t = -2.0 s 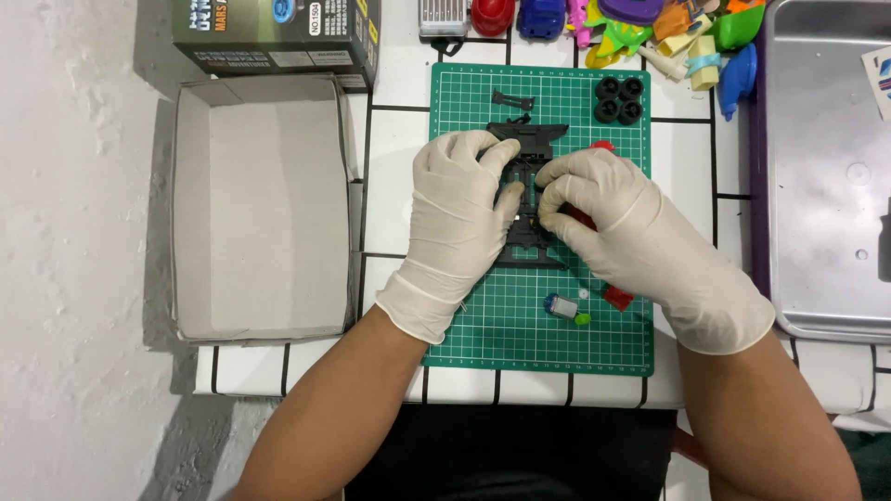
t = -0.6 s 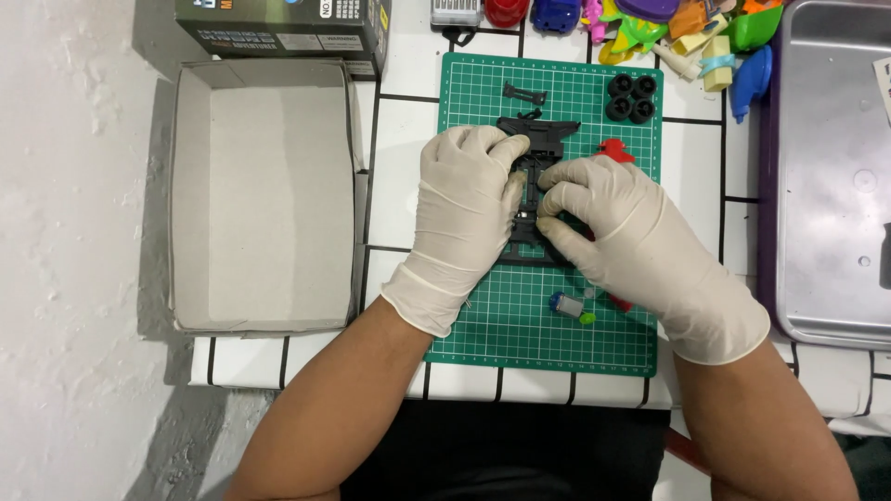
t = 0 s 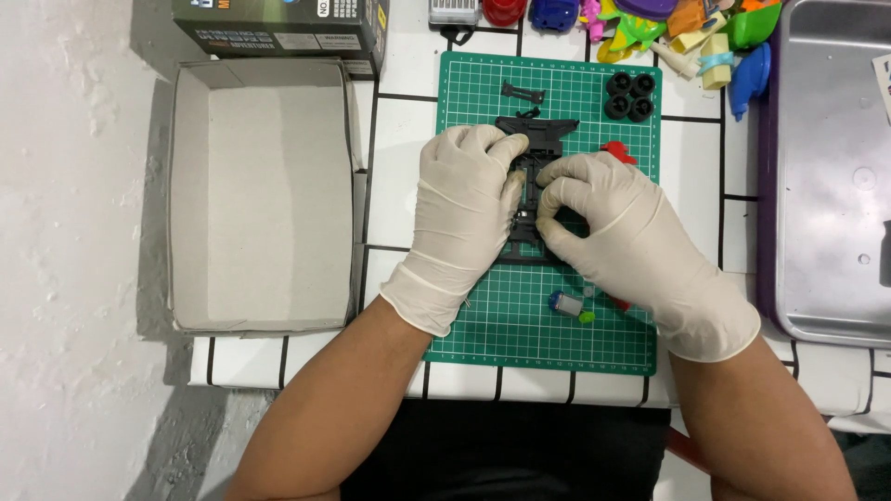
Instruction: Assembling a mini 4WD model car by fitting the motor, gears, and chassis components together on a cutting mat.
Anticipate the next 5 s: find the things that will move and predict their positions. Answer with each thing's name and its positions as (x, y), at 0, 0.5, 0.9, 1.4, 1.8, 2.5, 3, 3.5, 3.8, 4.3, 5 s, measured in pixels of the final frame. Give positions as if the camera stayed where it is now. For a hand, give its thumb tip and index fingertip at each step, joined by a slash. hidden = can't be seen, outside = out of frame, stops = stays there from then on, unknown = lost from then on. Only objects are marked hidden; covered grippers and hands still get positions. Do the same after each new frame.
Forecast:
right hand: (544, 216)/(548, 225) (543, 220)/(546, 223) (542, 214)/(547, 219) (556, 211)/(542, 198) (561, 212)/(542, 198) (570, 208)/(551, 199) (583, 164)/(574, 166) (587, 164)/(574, 151) (548, 193)/(546, 168) (555, 195)/(544, 165) (557, 202)/(548, 160)

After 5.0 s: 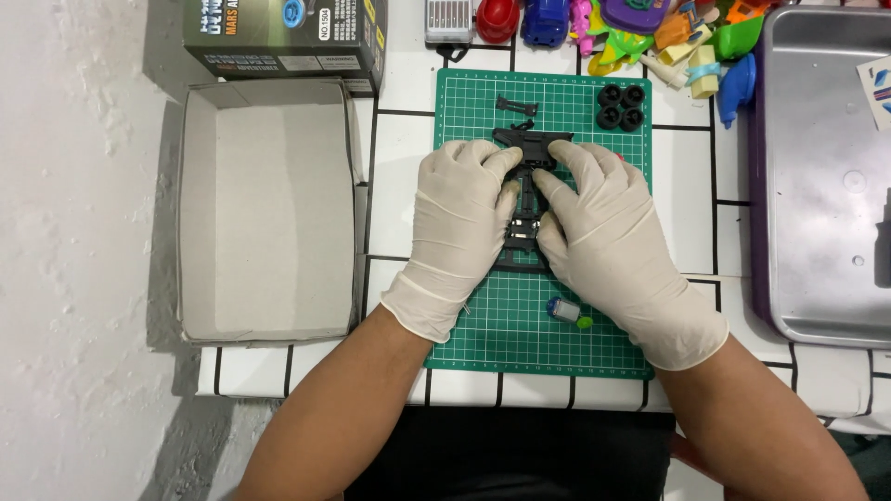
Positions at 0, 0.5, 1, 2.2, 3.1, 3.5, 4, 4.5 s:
left hand: (510, 182)/(519, 153) (514, 180)/(525, 165) (514, 180)/(524, 166) (515, 175)/(526, 163) (555, 188)/(494, 104) (541, 194)/(520, 186) (504, 162)/(501, 202) (505, 167)/(510, 199)
right hand: (552, 211)/(542, 171) (550, 222)/(542, 166) (553, 223)/(540, 167) (570, 189)/(565, 159) (698, 123)/(736, 125) (820, 100)/(724, 128) (711, 89)/(720, 103) (753, 78)/(746, 100)

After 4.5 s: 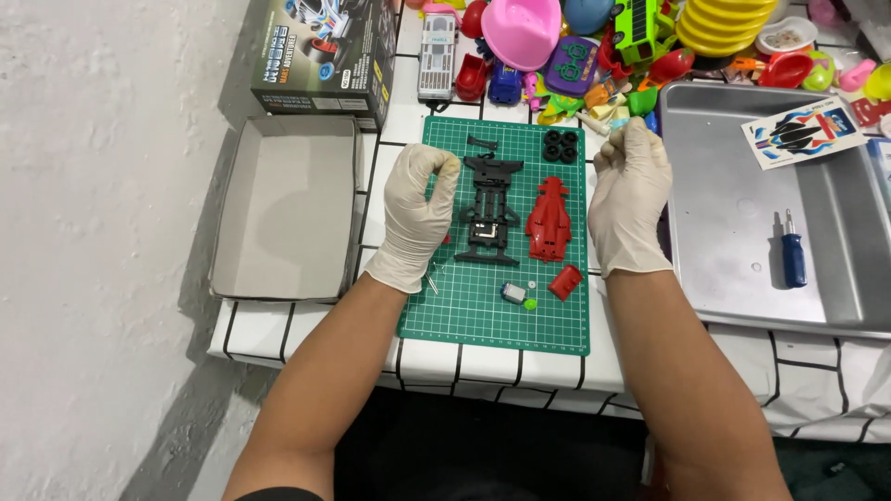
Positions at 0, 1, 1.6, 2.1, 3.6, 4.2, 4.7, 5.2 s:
left hand: (449, 155)/(454, 178) (450, 160)/(460, 177) (445, 161)/(455, 177) (448, 163)/(459, 177) (442, 163)/(455, 179) (447, 180)/(448, 181) (416, 229)/(419, 226) (424, 232)/(420, 231)
right hand: (633, 117)/(632, 132) (636, 124)/(623, 135) (632, 131)/(619, 140) (628, 132)/(617, 139) (621, 133)/(612, 140) (621, 131)/(612, 139) (627, 129)/(618, 136) (629, 128)/(620, 135)

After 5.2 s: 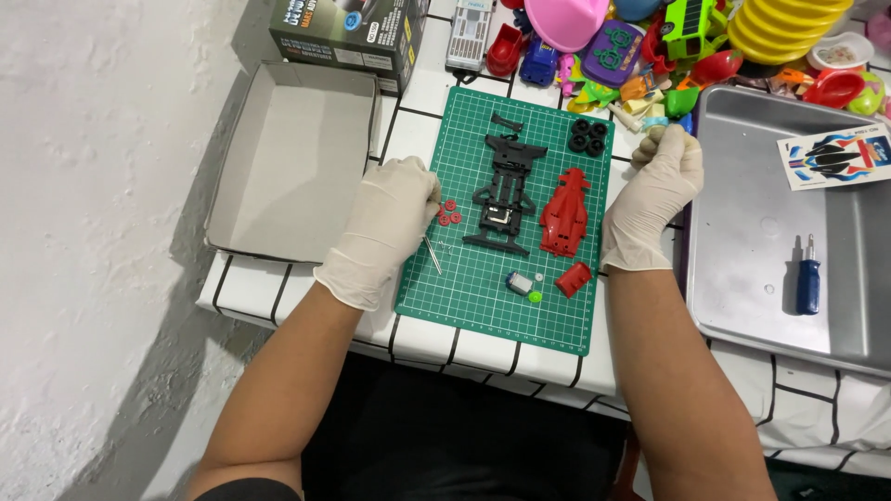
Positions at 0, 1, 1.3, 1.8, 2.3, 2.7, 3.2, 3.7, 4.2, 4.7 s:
left hand: (434, 209)/(431, 207) (441, 207)/(444, 208) (434, 205)/(435, 203) (457, 182)/(458, 182) (516, 95)/(518, 89) (526, 125)/(526, 120) (529, 140)/(530, 138) stops
right hand: (667, 127)/(656, 134) (667, 127)/(656, 134) (666, 127)/(657, 133) (668, 126)/(657, 134) (675, 132)/(657, 135) (652, 127)/(631, 139) (578, 159)/(571, 173) (540, 267)/(540, 267) (530, 264)/(526, 254) (507, 273)/(514, 265)

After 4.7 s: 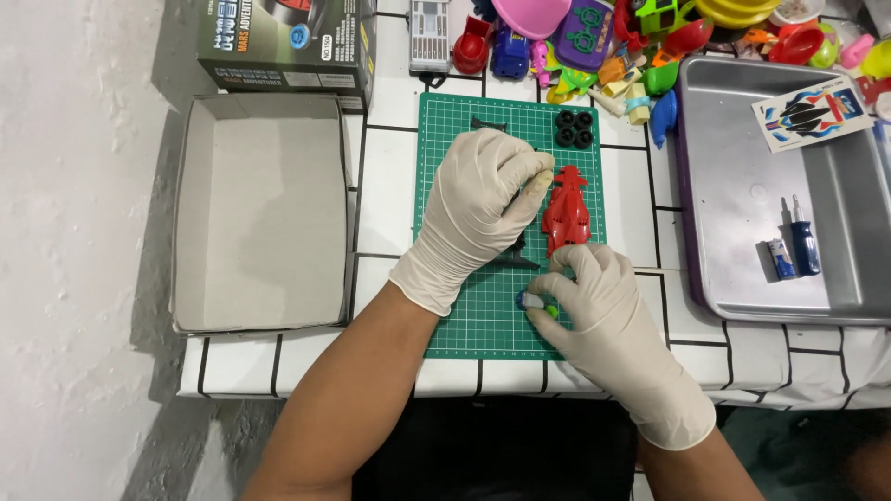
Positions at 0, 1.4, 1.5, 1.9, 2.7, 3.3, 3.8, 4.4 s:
small silver motor with blue end cap: (530, 301) (604, 257) (604, 258) (598, 259) (562, 275) (550, 279) (547, 282) (543, 276)
left hand: (546, 164)/(548, 162) (595, 264)/(595, 251) (596, 264)/(596, 251) (592, 261)/(594, 255) (552, 288)/(547, 281) (547, 291)/(540, 281) (545, 293)/(534, 274) (544, 295)/(536, 272)
right hand: (529, 298)/(535, 288) (591, 265)/(627, 254) (590, 268)/(626, 255) (593, 271)/(621, 246) (561, 288)/(570, 263) (553, 285)/(559, 269) (551, 288)/(553, 278) (550, 278)/(558, 275)

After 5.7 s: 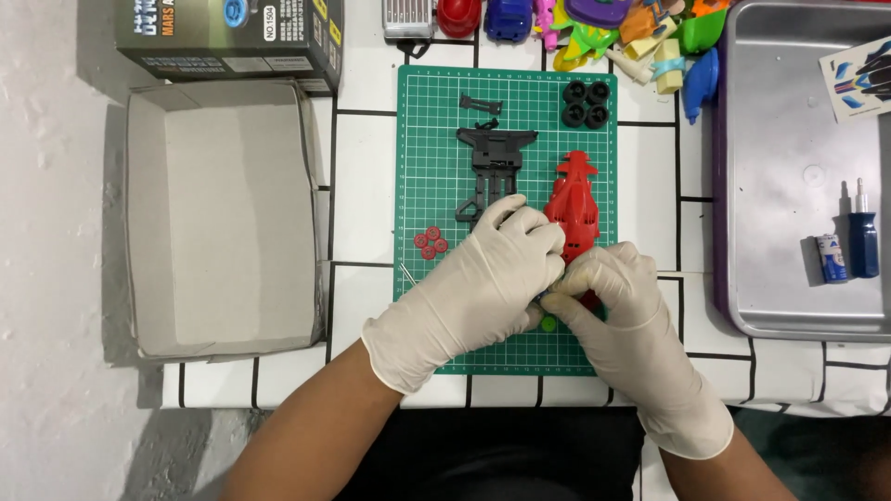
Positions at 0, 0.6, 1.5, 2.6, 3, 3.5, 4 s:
small silver motor with blue end cap: (540, 298) (549, 296) (569, 294) (521, 201) (513, 197) stops
left hand: (531, 307)/(542, 276) (530, 299)/(536, 277) (577, 313)/(564, 287) (541, 213)/(535, 200) (535, 207)/(523, 199) stops
right hand: (539, 296)/(557, 301) (543, 289)/(551, 303) (616, 304)/(580, 285) (528, 212)/(549, 204) (512, 215)/(544, 203) (515, 210)/(558, 196) (510, 209)/(541, 196)

